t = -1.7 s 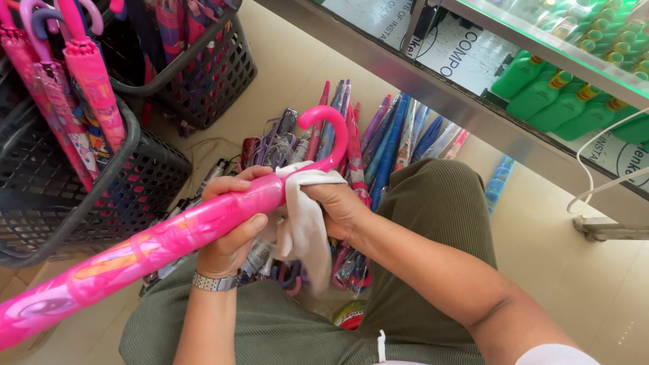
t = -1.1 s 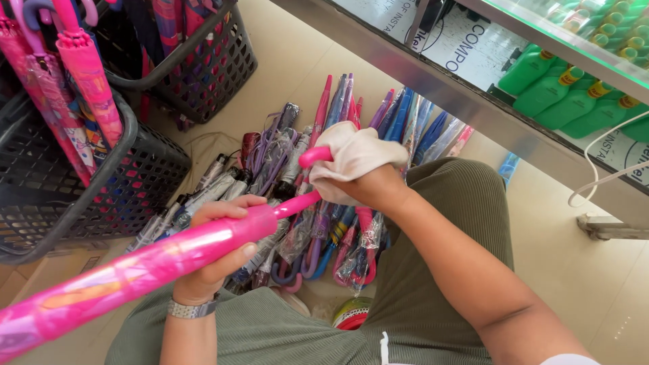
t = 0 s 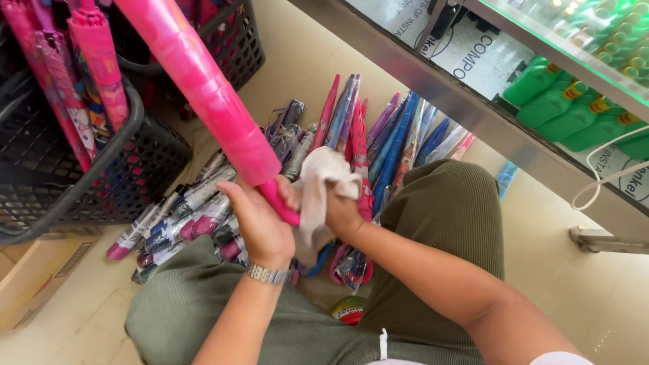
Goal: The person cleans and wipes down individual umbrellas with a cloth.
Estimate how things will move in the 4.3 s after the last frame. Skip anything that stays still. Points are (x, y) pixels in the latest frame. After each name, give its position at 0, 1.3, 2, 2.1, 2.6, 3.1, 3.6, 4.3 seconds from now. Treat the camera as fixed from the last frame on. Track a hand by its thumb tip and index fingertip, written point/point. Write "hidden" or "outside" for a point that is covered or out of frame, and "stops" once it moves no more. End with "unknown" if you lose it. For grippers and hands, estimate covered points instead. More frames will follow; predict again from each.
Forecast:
pink umbrella with telescopic plastic cover: (193, 71) (226, 60) (248, 67) (253, 69) (130, 137) (82, 177) (60, 225) (30, 208)
white cleaning cloth: (322, 193) (319, 205) (315, 207) (316, 206) (337, 177) (314, 195) (360, 180) (318, 211)
left hand: (217, 182)/(271, 172) (247, 158)/(305, 143) (228, 166)/(261, 111) (228, 153)/(263, 107) (313, 179)/(303, 151) (260, 189)/(258, 167) (173, 179)/(182, 161) (247, 195)/(238, 167)
right hand: (328, 174)/(318, 169) (300, 178)/(297, 164) (312, 179)/(300, 164) (317, 170)/(307, 164) (332, 171)/(319, 169) (327, 172)/(322, 160) (358, 151)/(327, 153) (314, 182)/(310, 178)

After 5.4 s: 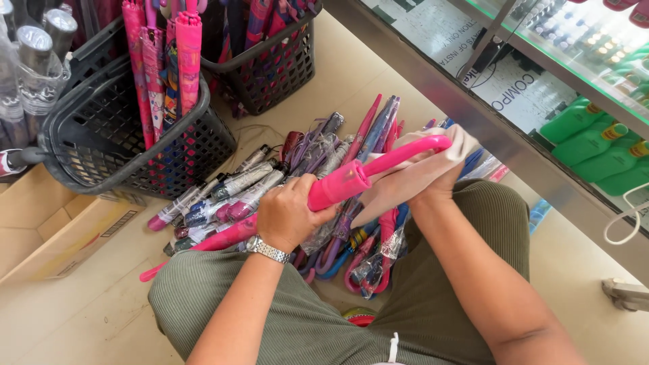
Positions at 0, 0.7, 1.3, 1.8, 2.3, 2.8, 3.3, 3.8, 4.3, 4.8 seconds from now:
pink umbrella with telescopic plastic cover: (304, 201) (191, 96) (112, 22) (138, 13) (141, 29) (254, 70) stops
white cleaning cloth: (416, 172) (397, 179) (414, 166) (421, 170) (426, 177) (497, 132) (500, 153) (515, 152) (456, 169) (377, 170)
pink and white cartoon-print umbrella: (388, 215) (388, 215) (388, 215) (388, 215) (388, 215) (388, 215) (385, 179) (385, 176) (398, 168) (364, 200)
right hand: (456, 127)/(439, 140) (412, 142)/(404, 154) (422, 137)/(411, 144) (428, 150)/(418, 147) (463, 177)/(454, 168) (516, 122)/(522, 107) (533, 144)/(527, 133) (539, 150)/(528, 139) (405, 171)/(400, 163) (412, 135)/(398, 139)

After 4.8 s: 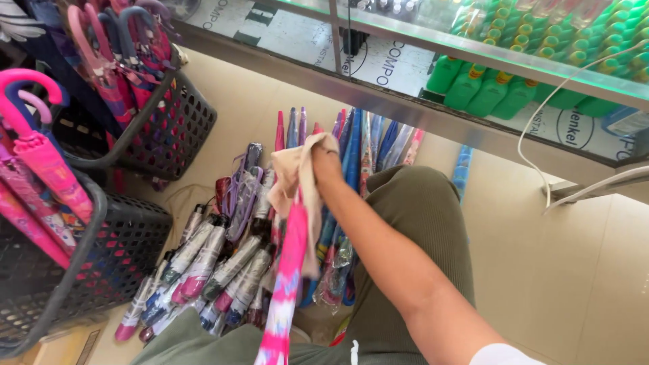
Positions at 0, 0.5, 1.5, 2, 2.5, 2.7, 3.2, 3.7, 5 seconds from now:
white cleaning cloth: (299, 182) (268, 197) (281, 181) (258, 227) (258, 293) (277, 294) (288, 305) (295, 303) (296, 252)
pink and white cartoon-print umbrella: (271, 229) (265, 257) (276, 160) (245, 153) (102, 220) (79, 223) (57, 231) (56, 240) (331, 230)
right hand: (313, 139)/(305, 146) (268, 175)/(260, 185) (262, 187)/(258, 185) (247, 208)/(245, 203) (240, 290)/(225, 273) (248, 296)/(234, 284) (272, 303)/(263, 304) (295, 307)/(288, 310) (315, 274)/(314, 278)

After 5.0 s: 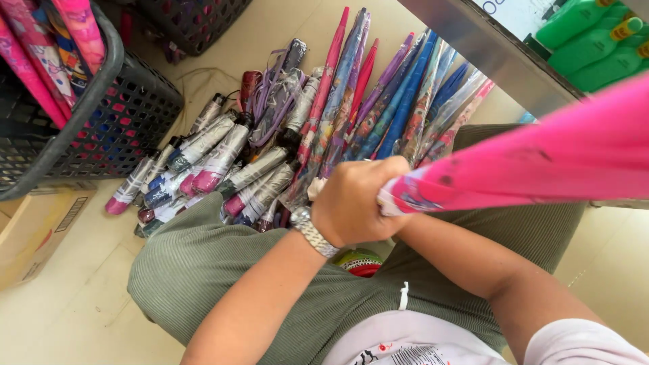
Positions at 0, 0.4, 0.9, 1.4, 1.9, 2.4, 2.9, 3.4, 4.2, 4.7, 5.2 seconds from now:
white cleaning cloth: (316, 189) (333, 215) (327, 142) (344, 117) (312, 163) (318, 154) (311, 174) (377, 76) (336, 140) (340, 141) (367, 113)
pink and white cartoon-print umbrella: (426, 191) (317, 105) (173, 21) (78, 51) (126, 46) (125, 50) (156, 49) (81, 108) (114, 16) (51, 91) (34, 111)
left hand: (413, 198)/(401, 175) (331, 114)/(319, 105) (240, 124)/(293, 125) (225, 87)/(243, 111) (256, 99)/(274, 125) (259, 107)/(274, 133) (280, 126)/(288, 147) (199, 121)/(229, 128) (261, 102)/(239, 87) (180, 94)/(200, 119) (159, 105)/(174, 124)
right hand: (331, 216)/(327, 220) (321, 200)/(323, 202) (337, 146)/(328, 143) (340, 135)/(326, 129) (300, 150)/(292, 141) (290, 173)/(290, 161) (292, 158)/(279, 166) (402, 63)/(382, 56) (325, 130)/(323, 120) (343, 124)/(324, 127) (333, 126)/(321, 130)

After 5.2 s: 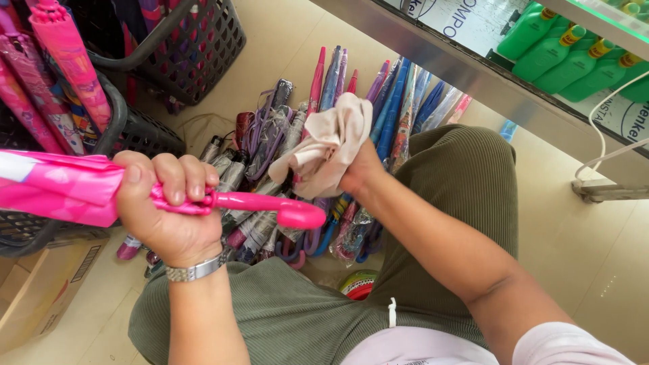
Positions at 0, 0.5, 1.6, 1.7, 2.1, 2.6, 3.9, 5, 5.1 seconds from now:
white cleaning cloth: (330, 144) (287, 197) (294, 202) (294, 206) (302, 225) (314, 178) (303, 212) (307, 186) (303, 194)
pink and white cartoon-print umbrella: (36, 185) (84, 118) (107, 118) (113, 112) (139, 86) (145, 85) (114, 94) (110, 137) (104, 134)
left hand: (138, 165)/(154, 178) (222, 156)/(224, 165) (239, 160)/(240, 169) (241, 159)/(242, 170) (252, 166)/(253, 168) (216, 142)/(237, 134) (157, 163)/(231, 175) (210, 175)/(235, 160) (199, 172)/(231, 160)
right hand: (300, 159)/(292, 163) (270, 213)/(268, 187) (278, 207)/(270, 200) (280, 206)/(272, 202) (285, 201)/(272, 211) (283, 203)/(278, 197) (288, 217)/(275, 219) (282, 218)/(277, 201) (284, 221)/(280, 205)

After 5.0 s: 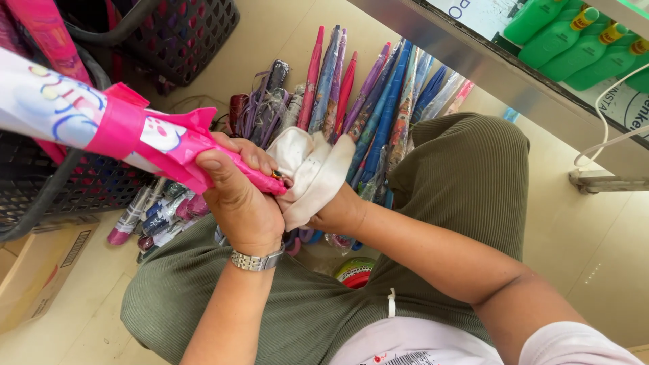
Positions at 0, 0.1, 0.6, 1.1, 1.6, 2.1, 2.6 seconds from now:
white cleaning cloth: (309, 174) (305, 183) (308, 211) (314, 159) (314, 163) (299, 148) (292, 202)
pink and white cartoon-print umbrella: (96, 120) (89, 116) (84, 118) (49, 202) (84, 53) (66, 43) (39, 67)
left hand: (207, 163)/(235, 147) (195, 161)/(230, 147) (140, 183)/(230, 184) (2, 250)/(131, 219) (242, 180)/(280, 179) (197, 162)/(243, 165) (192, 166)/(236, 162)
right hand: (283, 207)/(278, 190) (286, 211)/(281, 194) (287, 197)/(274, 193) (289, 199)/(279, 186) (306, 153)/(295, 145) (294, 158)/(285, 146) (284, 179)/(280, 159)

